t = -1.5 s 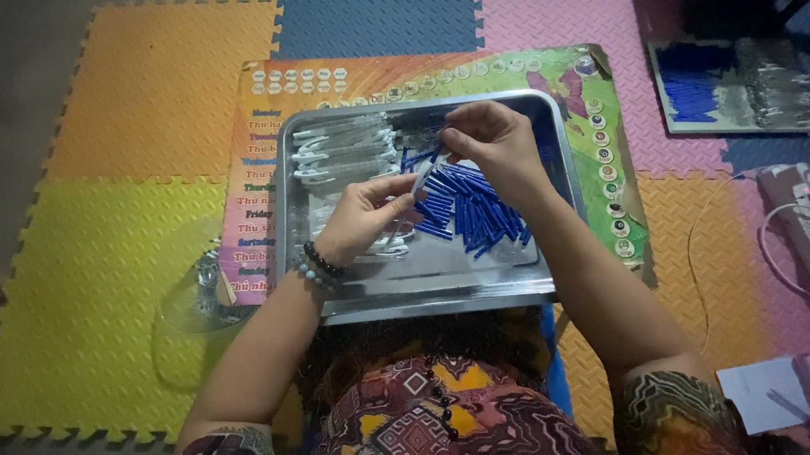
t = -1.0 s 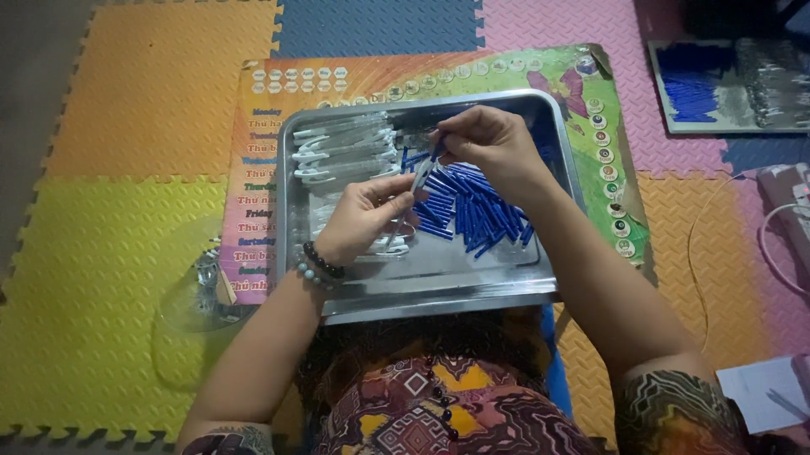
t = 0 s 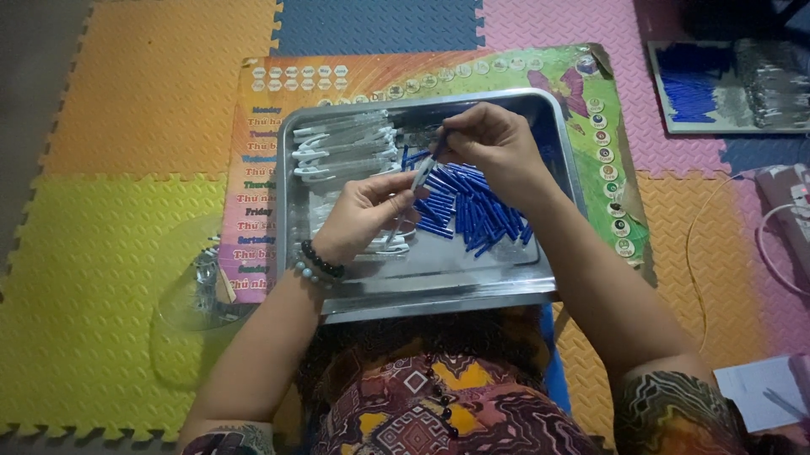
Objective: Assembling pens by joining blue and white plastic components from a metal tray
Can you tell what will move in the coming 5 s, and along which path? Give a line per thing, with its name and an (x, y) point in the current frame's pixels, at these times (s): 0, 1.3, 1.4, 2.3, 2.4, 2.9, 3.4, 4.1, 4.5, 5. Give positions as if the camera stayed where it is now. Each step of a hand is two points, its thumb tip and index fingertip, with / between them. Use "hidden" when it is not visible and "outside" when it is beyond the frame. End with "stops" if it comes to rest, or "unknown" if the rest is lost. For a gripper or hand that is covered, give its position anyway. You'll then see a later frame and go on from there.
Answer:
clear pen barrel with white clip: (414, 191) (408, 198) (408, 199) (345, 157) hidden hidden hidden hidden hidden hidden
clear pen barrel with white clip: hidden hidden hidden (356, 257) (356, 257) (356, 257) (362, 259) (406, 197) (406, 198) (396, 205)
left hand: (409, 195)/(418, 173) (405, 192)/(416, 175) (407, 192)/(417, 173) (345, 171)/(345, 137) (263, 166)/(255, 137) (188, 251)/(183, 231) (325, 256)/(316, 259) (413, 195)/(415, 176) (412, 199)/(416, 178) (404, 193)/(408, 172)
right hand: (452, 139)/(446, 125) (442, 155)/(432, 151) (442, 157)/(433, 154) (428, 172)/(427, 168) (409, 228)/(408, 226) (419, 276)/(417, 271) (432, 171)/(427, 160) (433, 154)/(435, 141) (427, 164)/(427, 155) (487, 136)/(485, 133)

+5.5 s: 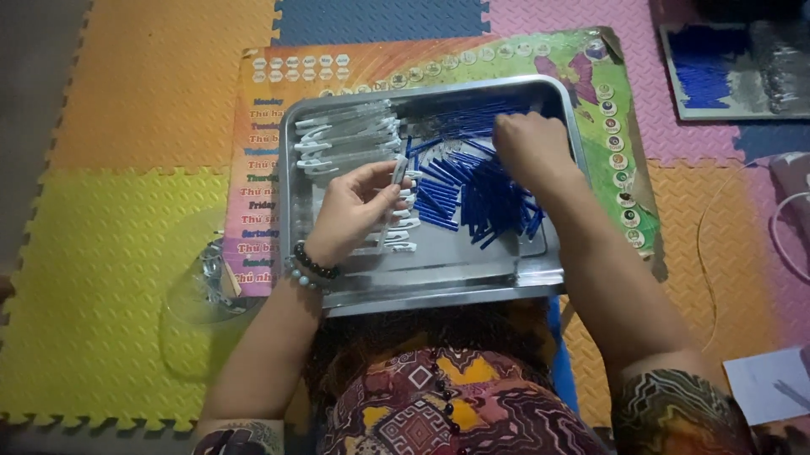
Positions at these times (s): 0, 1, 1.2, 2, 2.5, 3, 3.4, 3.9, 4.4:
clear pen barrel with white clip: (392, 197) (389, 195) (388, 193) (405, 205) (407, 208) (403, 208) (402, 211) (407, 209) (406, 220)
left hand: (398, 188)/(402, 165) (397, 186)/(403, 160) (395, 182)/(398, 157) (413, 202)/(417, 169) (414, 203)/(417, 170) (412, 200)/(414, 171) (410, 201)/(413, 173) (409, 206)/(414, 177) (410, 210)/(420, 180)
right hand: (507, 139)/(509, 142) (430, 139)/(429, 126) (428, 205)/(433, 191) (441, 137)/(438, 112) (440, 138)/(437, 127) (437, 148)/(429, 142) (429, 161)/(427, 160) (429, 166)/(431, 165) (433, 174)/(427, 167)

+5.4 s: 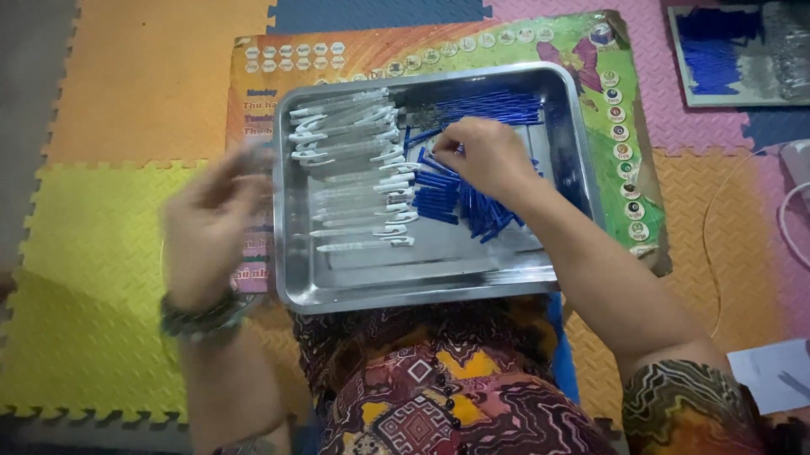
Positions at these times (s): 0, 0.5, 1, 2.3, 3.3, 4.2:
clear pen barrel with white clip: (364, 245) (364, 245) (376, 244) (404, 188) (399, 190) (394, 187)
left hand: (261, 178)/(252, 143) (199, 248)/(183, 228) (367, 256)/(371, 241) (409, 195)/(410, 167) (407, 193)/(402, 167) (401, 192)/(396, 168)
right hand: (441, 156)/(442, 151) (438, 139)/(436, 136) (424, 150)/(430, 151) (428, 135)/(426, 128) (491, 164)/(494, 164) (454, 124)/(453, 115)

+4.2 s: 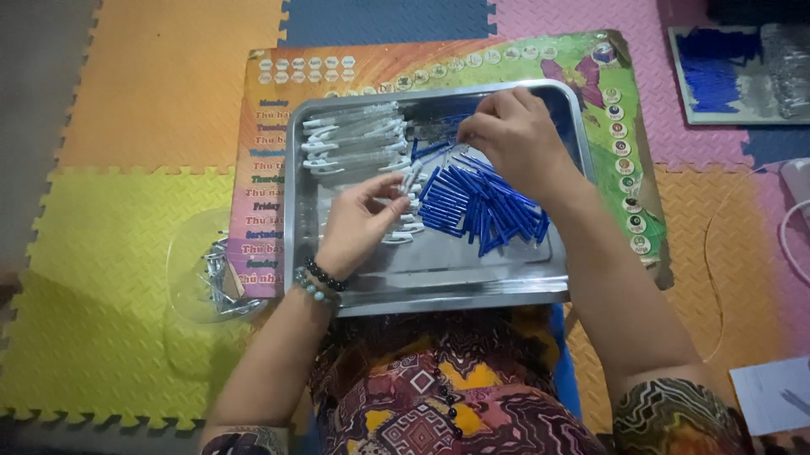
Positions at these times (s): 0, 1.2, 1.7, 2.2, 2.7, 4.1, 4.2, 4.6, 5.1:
blue plastic pen tube: hidden hidden hidden hidden (427, 191) (442, 154) (441, 158) (435, 162) hidden
left hand: (408, 201)/(404, 177) (416, 211)/(416, 187) (413, 207)/(410, 183) (413, 207)/(409, 184) (416, 199)/(409, 184) (424, 210)/(424, 189) (426, 208)/(426, 187) (425, 203)/(426, 182) (419, 205)/(415, 168)
right hand: (463, 136)/(462, 128) (488, 194)/(481, 146) (465, 220)/(478, 209) (450, 227)/(462, 213) (425, 201)/(425, 191) (444, 154)/(452, 133) (442, 159)/(452, 139) (439, 162)/(442, 150) (445, 149)/(445, 152)

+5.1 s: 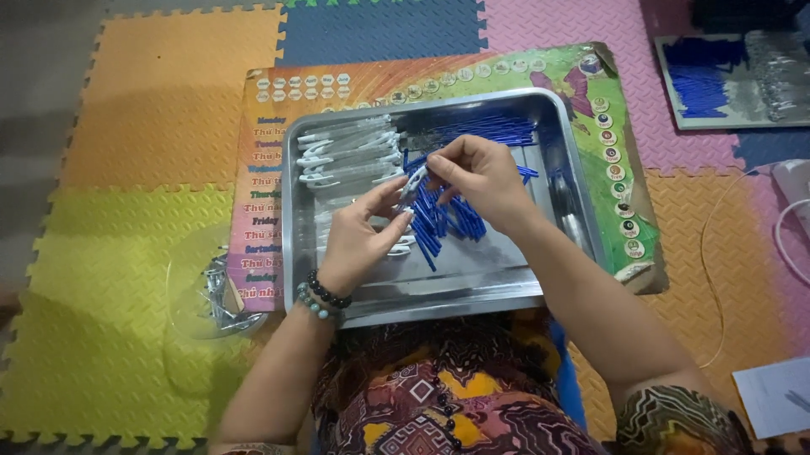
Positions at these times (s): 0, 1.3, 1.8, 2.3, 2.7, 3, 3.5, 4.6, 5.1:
clear pen barrel with white clip: hidden (362, 252) (362, 252) (362, 252) hidden hidden hidden (403, 205) (397, 199)
left hand: (409, 215)/(404, 179) (286, 207)/(274, 176) (220, 297)/(215, 290) (292, 214)/(291, 193) (377, 241)/(383, 232) (380, 248)/(380, 236) (378, 246)/(376, 246) (402, 213)/(408, 186) (395, 210)/(401, 185)
right hand: (433, 159)/(433, 163) (431, 167)/(426, 159) (409, 184)/(414, 175) (416, 181)/(425, 176) (438, 178)/(443, 177) (433, 166)/(442, 170) (437, 155)/(431, 151) (424, 159)/(426, 152) (494, 127)/(494, 122)

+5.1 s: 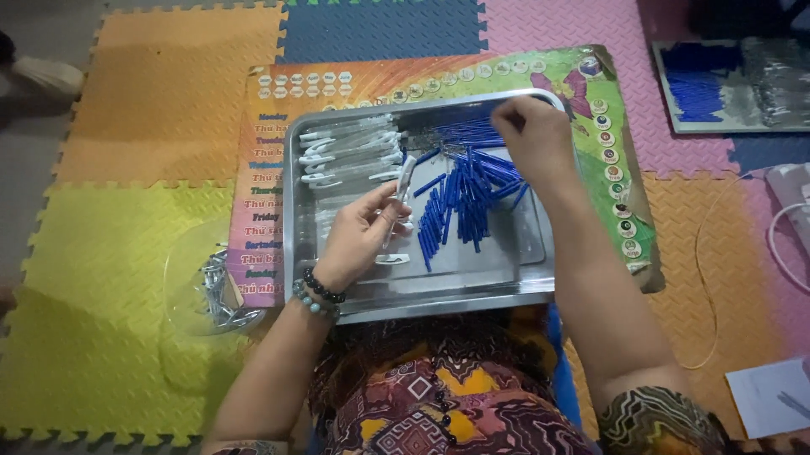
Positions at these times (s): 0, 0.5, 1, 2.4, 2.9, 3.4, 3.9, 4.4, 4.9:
clear pen barrel with white clip: (399, 193) (393, 197) (396, 199) (396, 200) (396, 201) (398, 202) (399, 211) stops
blue plastic pen tube: hidden hidden hidden hidden (441, 148) (430, 159) (427, 168) (422, 177) (417, 187)
right hand: (496, 124)/(496, 119) (501, 172)/(498, 168) (481, 132)/(476, 123) (469, 161)/(469, 157) (448, 150)/(439, 143) (445, 156)/(435, 151) (439, 149)/(438, 139) (432, 155)/(432, 154) (431, 163)/(429, 166)

